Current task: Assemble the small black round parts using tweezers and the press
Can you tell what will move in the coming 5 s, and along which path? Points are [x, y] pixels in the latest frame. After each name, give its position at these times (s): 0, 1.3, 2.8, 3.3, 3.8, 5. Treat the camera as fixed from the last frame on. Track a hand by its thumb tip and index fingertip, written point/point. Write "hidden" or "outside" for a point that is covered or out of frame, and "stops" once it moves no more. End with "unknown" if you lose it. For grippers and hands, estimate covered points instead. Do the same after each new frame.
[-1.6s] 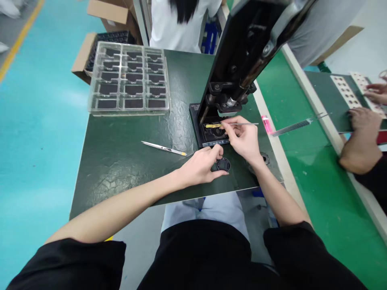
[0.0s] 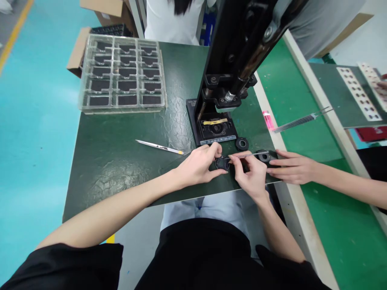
thin metal tweezers: [248, 155] [293, 172] hidden [357, 110] hidden [293, 171]
red-handled press lever: hidden hidden hidden [323, 59] outside outside
small black round part: [222, 164] [222, 162] [218, 125] [218, 125] [218, 125] [281, 151]
left hand: [225, 173]/[220, 157] [226, 174]/[219, 156] [213, 138]/[197, 124] [211, 137]/[196, 126] [215, 132]/[197, 117] [215, 130]/[197, 114]
right hand: [233, 156]/[231, 160] [275, 155]/[267, 151] unknown

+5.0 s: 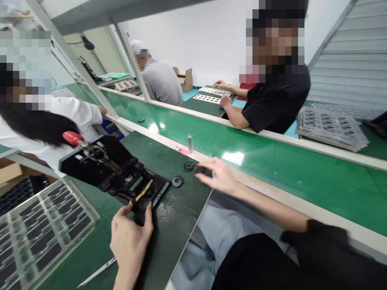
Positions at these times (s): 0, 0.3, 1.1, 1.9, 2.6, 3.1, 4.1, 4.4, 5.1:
thin metal tweezers: [214, 174] [211, 174] [201, 175] [189, 192] [159, 190] [169, 183] [174, 204] [174, 202] [154, 188]
small black round part: [200, 170] [213, 129] hidden hidden hidden hidden hidden hidden hidden
small black round part: [189, 166] [189, 166] [191, 169] [173, 220] [173, 220] [174, 218] stops
left hand: [149, 204]/[131, 205] [148, 206]/[132, 207] [166, 217]/[170, 214] [179, 220]/[174, 210] [180, 225]/[173, 213] [183, 225]/[171, 211] [185, 223]/[168, 212] [186, 222]/[168, 215] [187, 223]/[169, 216]
right hand: [196, 171]/[196, 164] [211, 130]/[212, 128] [189, 174]/[186, 173] [173, 195]/[162, 198] [144, 203]/[153, 198] [162, 189]/[166, 192] [168, 212]/[179, 214] [169, 209]/[176, 212] [156, 189]/[145, 187]

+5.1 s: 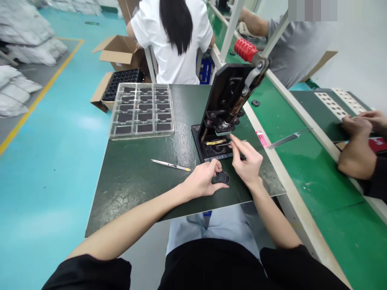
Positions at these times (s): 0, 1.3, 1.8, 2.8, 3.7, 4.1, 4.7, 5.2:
thin metal tweezers: [235, 143] [239, 167] [239, 170] [266, 178] [355, 87] hidden hidden hidden
red-handled press lever: [246, 50] [246, 50] [246, 50] [246, 50] [246, 50] [285, 32] [314, 54] [247, 45]
small black round part: [222, 177] [223, 177] [223, 177] [223, 177] [218, 145] stops
left hand: [228, 189]/[220, 171] [227, 188]/[220, 172] [227, 188]/[220, 171] [228, 189]/[221, 170] [216, 155]/[205, 141] [217, 156]/[201, 143] [216, 156]/[200, 145] [216, 157]/[205, 151]
right hand: [235, 145]/[229, 135] [229, 170]/[230, 174] [229, 170]/[229, 175] [262, 171]/[250, 165] [310, 86]/[290, 85] outside/[267, 23] [285, 54]/[282, 55] [236, 129]/[238, 142]

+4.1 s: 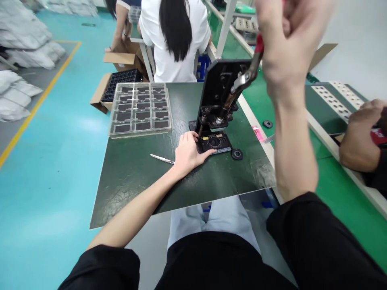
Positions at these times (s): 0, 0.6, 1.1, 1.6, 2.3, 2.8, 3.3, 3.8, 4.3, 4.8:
red-handled press lever: [266, 28] [295, 48] [235, 44] stops
small black round part: [214, 141] [214, 141] [214, 141] [241, 151] [247, 154] [304, 152] [306, 148] [334, 136] [370, 178] [370, 178]
small black round part: [267, 124] [267, 124] [267, 124] [267, 124] [267, 124] [267, 124] [267, 124] [267, 124] [267, 124] [344, 158]
left hand: [214, 151]/[197, 139] [212, 151]/[197, 141] [212, 152]/[201, 147] [215, 165]/[215, 168] [213, 167]/[215, 168] [215, 168]/[217, 168] stops
right hand: outside/[249, 20] [264, 49]/[264, 50] [229, 124]/[233, 136] [239, 147]/[240, 156] [235, 156]/[241, 151] [288, 150]/[297, 152] [289, 146]/[292, 148] [317, 137]/[309, 143] [329, 143]/[317, 149] [290, 159]/[296, 164]

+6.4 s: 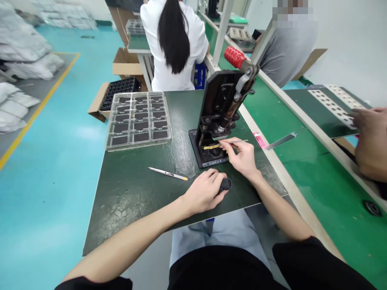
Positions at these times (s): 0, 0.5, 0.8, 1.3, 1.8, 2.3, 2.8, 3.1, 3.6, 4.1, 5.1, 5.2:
thin metal tweezers: [235, 142] [226, 146] [246, 168] [238, 173] [233, 174] [262, 179] [251, 176] [244, 174] [240, 179] [270, 178] [232, 149] [229, 146]
right hand: [221, 144]/[216, 147] [219, 144]/[214, 147] [236, 166]/[234, 172] [229, 175]/[227, 179] [226, 176]/[225, 180] [254, 169]/[246, 161] [236, 176]/[228, 173] [230, 173]/[234, 191] [227, 178]/[226, 179] [248, 171]/[244, 169] unknown

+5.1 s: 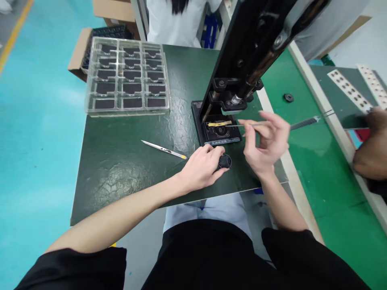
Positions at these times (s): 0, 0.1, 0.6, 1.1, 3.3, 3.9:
thin metal tweezers: [243, 127] [239, 123] [257, 142] [243, 152] [287, 174] [307, 172]
red-handled press lever: hidden hidden hidden hidden outside [290, 67]
small black round part: [224, 161] [224, 161] [224, 161] [224, 161] [233, 129] [233, 129]

